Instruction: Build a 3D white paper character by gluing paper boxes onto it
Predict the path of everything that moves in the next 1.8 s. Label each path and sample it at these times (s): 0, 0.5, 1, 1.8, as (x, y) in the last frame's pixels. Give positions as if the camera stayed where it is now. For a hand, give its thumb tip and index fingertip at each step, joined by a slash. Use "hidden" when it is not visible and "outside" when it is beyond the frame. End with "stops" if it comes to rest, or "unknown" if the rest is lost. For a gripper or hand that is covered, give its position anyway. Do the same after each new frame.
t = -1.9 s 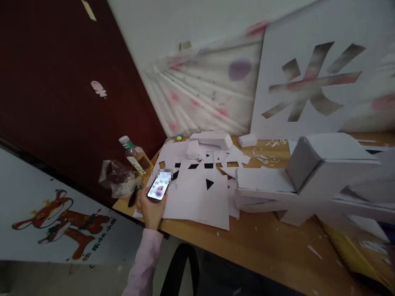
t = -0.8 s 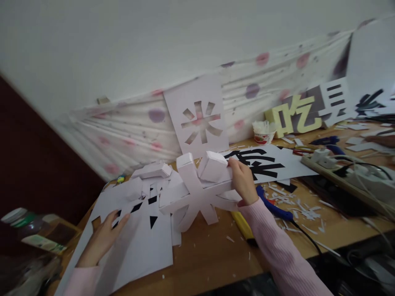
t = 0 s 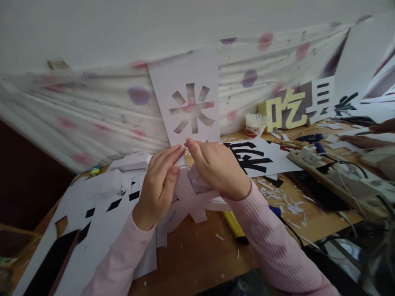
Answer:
3D white paper character: (185, 196) (185, 198) (180, 190) (183, 187)
small white paper box: (199, 177) (198, 175) (189, 152) hidden
left hand: (177, 166)/(188, 148) (176, 168)/(185, 147) (164, 158)/(159, 143) (165, 164)/(156, 156)
right hand: (185, 142)/(187, 154) (188, 135)/(185, 150) (229, 180)/(228, 171) (207, 211)/(207, 188)

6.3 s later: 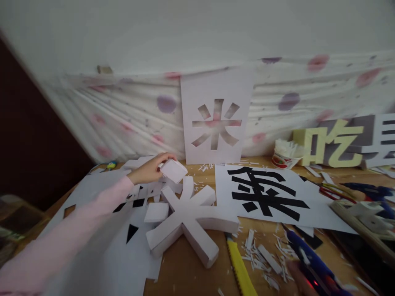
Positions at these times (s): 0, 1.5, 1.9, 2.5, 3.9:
small white paper box: (174, 172) (181, 255) (178, 249) (168, 271) hidden
left hand: (165, 173)/(176, 161) (191, 273)/(171, 259) (179, 268)/(166, 245) (155, 261)/(172, 252) unknown

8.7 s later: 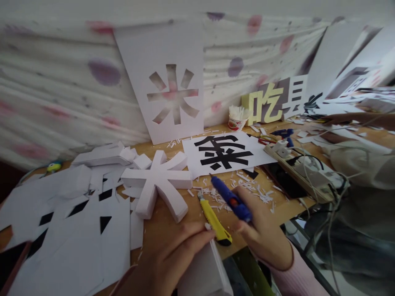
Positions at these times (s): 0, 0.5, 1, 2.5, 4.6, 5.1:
blue hot glue gun: (230, 198) (293, 207) hidden (257, 272) outside outside
small white paper box: (204, 271) (212, 208) (160, 229) (156, 257) (150, 252) (143, 242)
left hand: outside/(216, 233) (213, 212)/(212, 185) (151, 243)/(138, 214) (140, 284)/(127, 235) (140, 277)/(123, 236) (126, 265)/(120, 233)
right hand: (237, 228)/(231, 207) (313, 215)/(271, 207) unknown

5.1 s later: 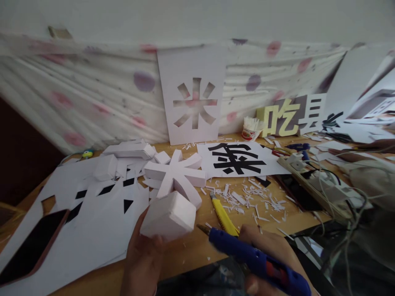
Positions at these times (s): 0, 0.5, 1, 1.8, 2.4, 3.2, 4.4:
blue hot glue gun: (256, 259) (273, 288) (275, 287) (279, 274) (277, 292) outside (271, 277)
small white paper box: (169, 217) (176, 225) (178, 227) (175, 228) (176, 226) (180, 226) (178, 228)
left hand: (159, 229)/(150, 208) (163, 239)/(162, 220) (163, 240)/(162, 221) (156, 243)/(158, 220) (164, 242)/(159, 221) (169, 240)/(164, 216) (164, 242)/(162, 219)
right hand: (243, 290)/(239, 260) outside/(248, 294) outside/(254, 293) outside/(257, 286) outside/(251, 294) outside outside/(257, 289)

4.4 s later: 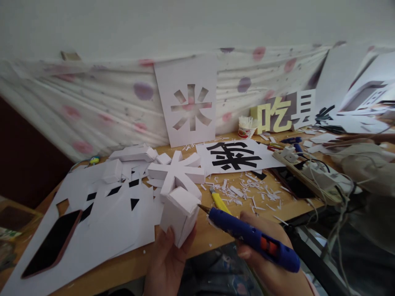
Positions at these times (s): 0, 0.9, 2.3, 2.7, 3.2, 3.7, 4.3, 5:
blue hot glue gun: (252, 237) (249, 240) (251, 242) (254, 237) (251, 242) (245, 250) (240, 244) (253, 184)
small white paper box: (180, 215) (179, 214) (181, 217) (181, 217) (182, 218) (179, 218) (179, 218) (170, 212)
left hand: (168, 227)/(166, 208) (172, 230)/(168, 211) (172, 230)/(170, 211) (171, 230)/(177, 213) (173, 229)/(173, 213) (173, 228)/(173, 215) (175, 228)/(172, 213) (160, 221)/(160, 208)
right hand: (234, 252)/(244, 251) (232, 259)/(243, 251) (232, 257)/(243, 249) (234, 250)/(243, 245) (231, 258)/(239, 247) (228, 271)/(236, 254) (216, 261)/(232, 249) (241, 185)/(247, 191)

